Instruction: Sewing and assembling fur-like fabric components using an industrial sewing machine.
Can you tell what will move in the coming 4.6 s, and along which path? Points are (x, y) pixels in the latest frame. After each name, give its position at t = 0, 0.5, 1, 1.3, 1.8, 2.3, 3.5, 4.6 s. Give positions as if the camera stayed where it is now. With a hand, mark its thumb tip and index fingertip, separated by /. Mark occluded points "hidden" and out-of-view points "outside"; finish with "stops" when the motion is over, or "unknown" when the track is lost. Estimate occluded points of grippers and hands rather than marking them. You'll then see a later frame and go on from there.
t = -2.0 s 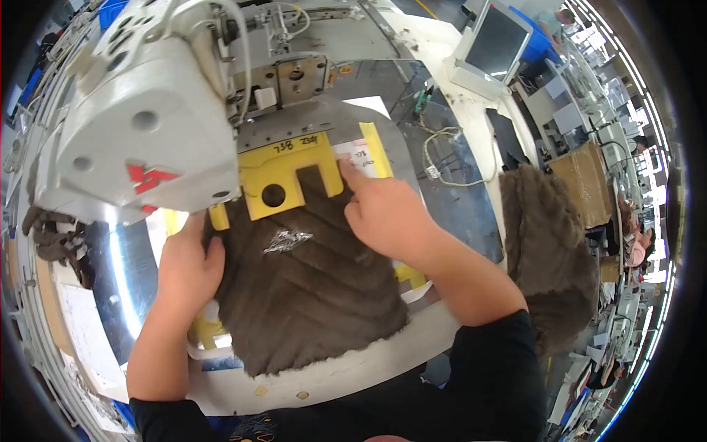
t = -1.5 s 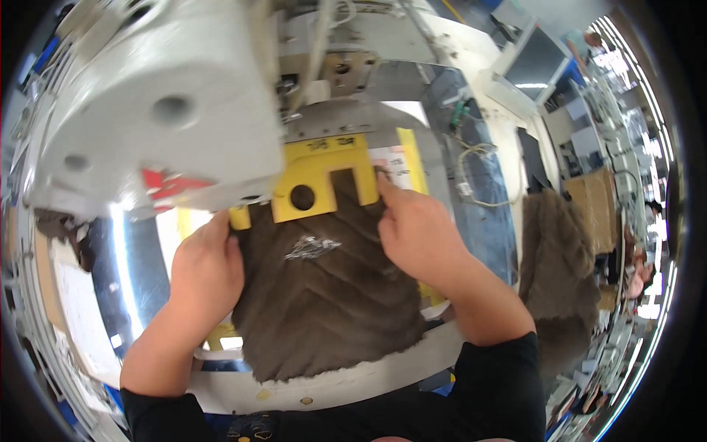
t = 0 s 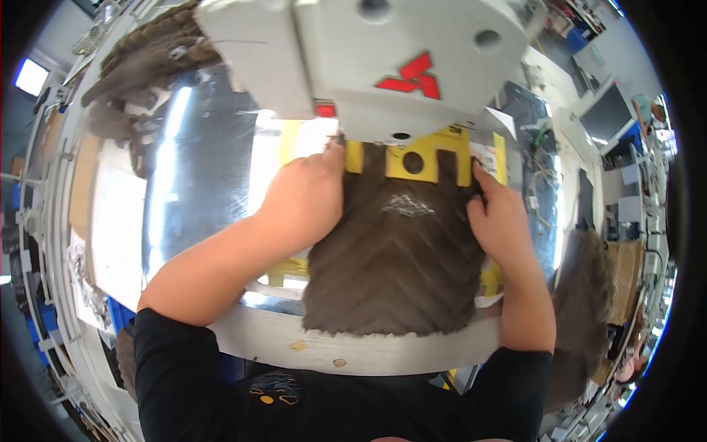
braided brown fur strap: (149, 73) (149, 73) (149, 73) (149, 73) (145, 68) (137, 88) (442, 205) (459, 252)
brown fur panel with silver logo: (395, 250) (395, 244) (398, 233) (394, 237) (390, 232) (398, 240) (418, 272) (418, 272)
left hand: (330, 175)/(332, 151) (338, 173)/(337, 155) (117, 126)/(121, 105) (130, 137)/(133, 119) (119, 104)/(119, 93) (142, 119)/(140, 116) (357, 239)/(365, 206) (399, 294)/(419, 223)
right hand: (482, 199)/(478, 166) (482, 194)/(479, 159) (480, 194)/(479, 160) (478, 193)/(476, 159) (471, 191)/(470, 159) (471, 203)/(476, 172) (538, 225)/(539, 222) (420, 277)/(444, 235)

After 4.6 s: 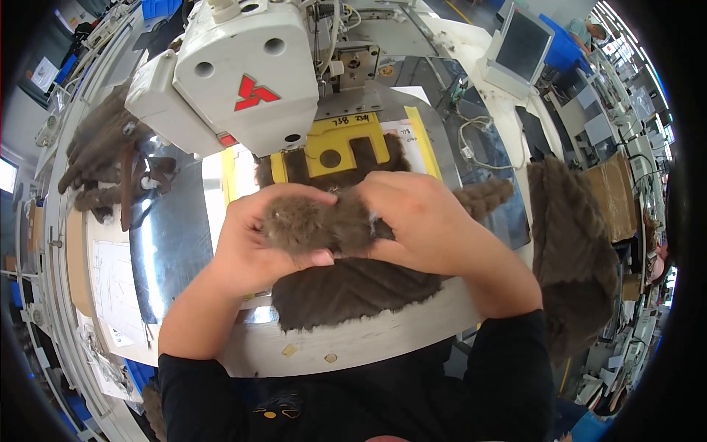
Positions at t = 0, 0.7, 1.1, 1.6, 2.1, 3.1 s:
braided brown fur strap: (381, 215) (358, 207) (378, 225) (374, 233) (370, 237) (346, 289)
left hand: (329, 265)/(325, 200) (311, 224)/(291, 187) (333, 285)/(321, 228) (327, 276)/(329, 235) (332, 283)/(327, 231) (316, 237)/(307, 228)
right hand: (352, 249)/(358, 205) (442, 109)/(460, 83) (374, 250)/(366, 224) (382, 251)/(369, 233) (376, 254)/(360, 234) (339, 276)/(348, 248)

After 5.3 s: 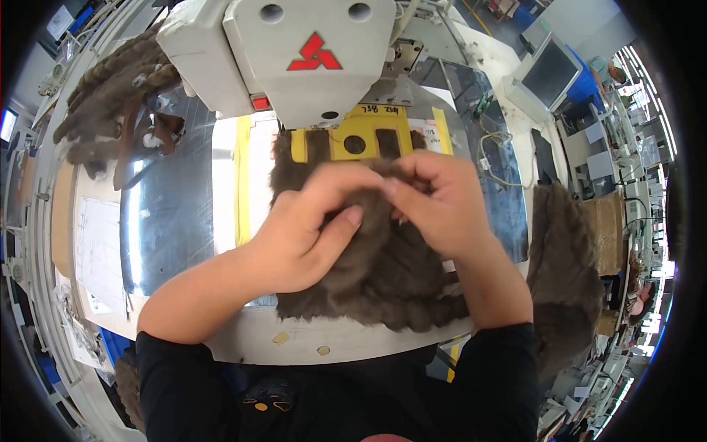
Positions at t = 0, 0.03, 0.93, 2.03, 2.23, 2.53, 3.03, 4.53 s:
braided brown fur strap: (359, 282) (358, 280) (347, 249) (346, 247) (339, 240) (341, 237) (340, 242) (354, 244)
left hand: (348, 217)/(366, 198) (348, 224)/(376, 201) (317, 198)/(332, 167) (309, 179)/(319, 166) (310, 179)/(317, 162) (310, 182)/(316, 165) (306, 181)/(316, 164) (314, 214)/(343, 172)
right hand: (379, 194)/(385, 190) (380, 182)/(385, 183) (337, 145)/(337, 122) (340, 126)/(345, 117) (351, 147)/(341, 138) (358, 170)/(331, 156) (355, 161)/(334, 152) (363, 159)/(350, 155)

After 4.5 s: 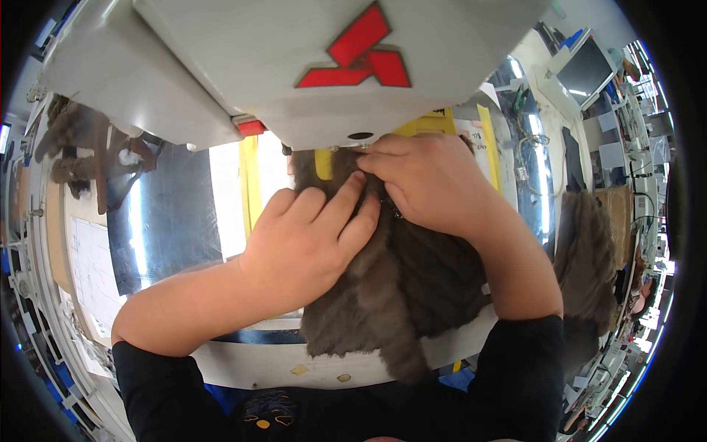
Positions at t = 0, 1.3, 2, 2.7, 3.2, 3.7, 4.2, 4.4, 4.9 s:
braided brown fur strap: (379, 276) (385, 271) (364, 263) (340, 267) (321, 266) (326, 272) (333, 285) (335, 289) (328, 293)
left hand: (330, 238)/(366, 190) (335, 249)/(366, 177) (319, 239)/(341, 164) (290, 227)/(321, 144) (281, 208)/(291, 138) (296, 218)/(303, 141) (289, 231)/(316, 154) (291, 237)/(320, 161) (292, 231)/(315, 153)
right hand: (389, 172)/(371, 164) (394, 132)/(373, 130) (382, 120)/(372, 112) (376, 172)/(348, 159) (370, 172)/(343, 163) (366, 177)/(351, 173) (370, 196)/(365, 195) (376, 202)/(373, 201) (375, 196)/(369, 195)

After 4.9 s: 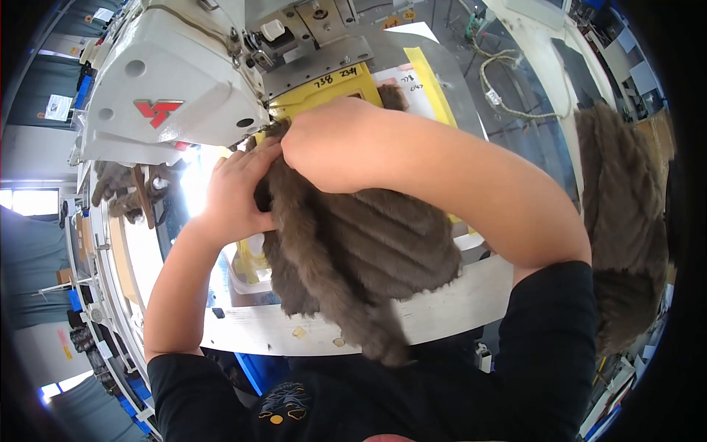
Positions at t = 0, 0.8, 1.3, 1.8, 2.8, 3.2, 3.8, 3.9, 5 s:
braided brown fur strap: (309, 256) (319, 246) (197, 271) (195, 301) (300, 285) (272, 238) (253, 257) (254, 257) (239, 270)
left hand: (281, 210)/(280, 144) (329, 292)/(336, 274) (188, 317)/(185, 296) (215, 389)/(188, 362) (332, 307)/(310, 284) (305, 263)/(265, 235) (327, 259)/(310, 241) (335, 262)/(310, 228) (319, 283)/(305, 260)
right hand: (324, 164)/(325, 165) (334, 155)/(319, 156) (314, 190)/(289, 185) (291, 223)/(287, 212) (336, 338)/(377, 320) (358, 217)/(355, 203) (304, 294)/(277, 244) (311, 279)/(291, 240) (316, 291)/(303, 263)

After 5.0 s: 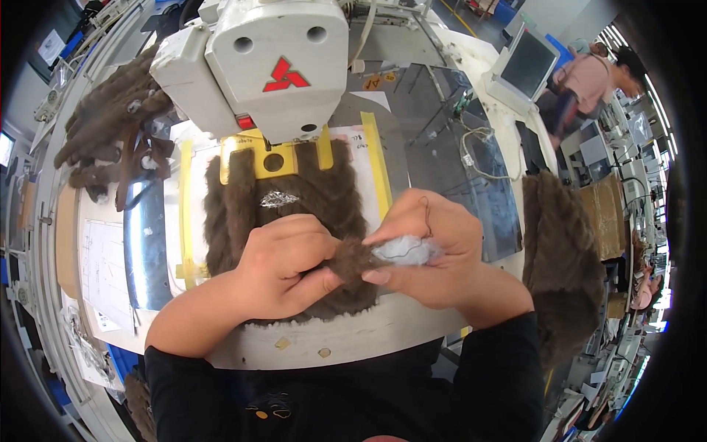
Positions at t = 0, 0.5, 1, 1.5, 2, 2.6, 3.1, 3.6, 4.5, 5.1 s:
braided brown fur strap: (271, 260) (273, 267) (276, 256) (265, 237) (262, 242) (263, 242) (264, 242) (265, 242) (267, 247) (267, 247)
green-handled thread snips: (461, 105) (461, 105) (461, 105) (460, 117) (484, 134) (389, 214) (388, 225) (394, 221) (388, 230) (389, 234)
left hand: (342, 281)/(335, 258) (333, 281)/(324, 267) (338, 282)/(322, 264) (336, 247)/(289, 243) (335, 241)/(297, 242) (338, 250)/(331, 236) (340, 258)/(334, 242) (340, 257)/(333, 241) (347, 265)/(333, 250) (346, 266)/(332, 251)
right hand: (362, 277)/(367, 246) (343, 284)/(345, 253) (331, 284)/(341, 262) (454, 117)/(461, 109) (485, 142)/(490, 133) (372, 236)/(365, 208) (361, 245)/(360, 227) (368, 239)/(370, 223) (362, 247)/(365, 236) (359, 253)/(366, 240)

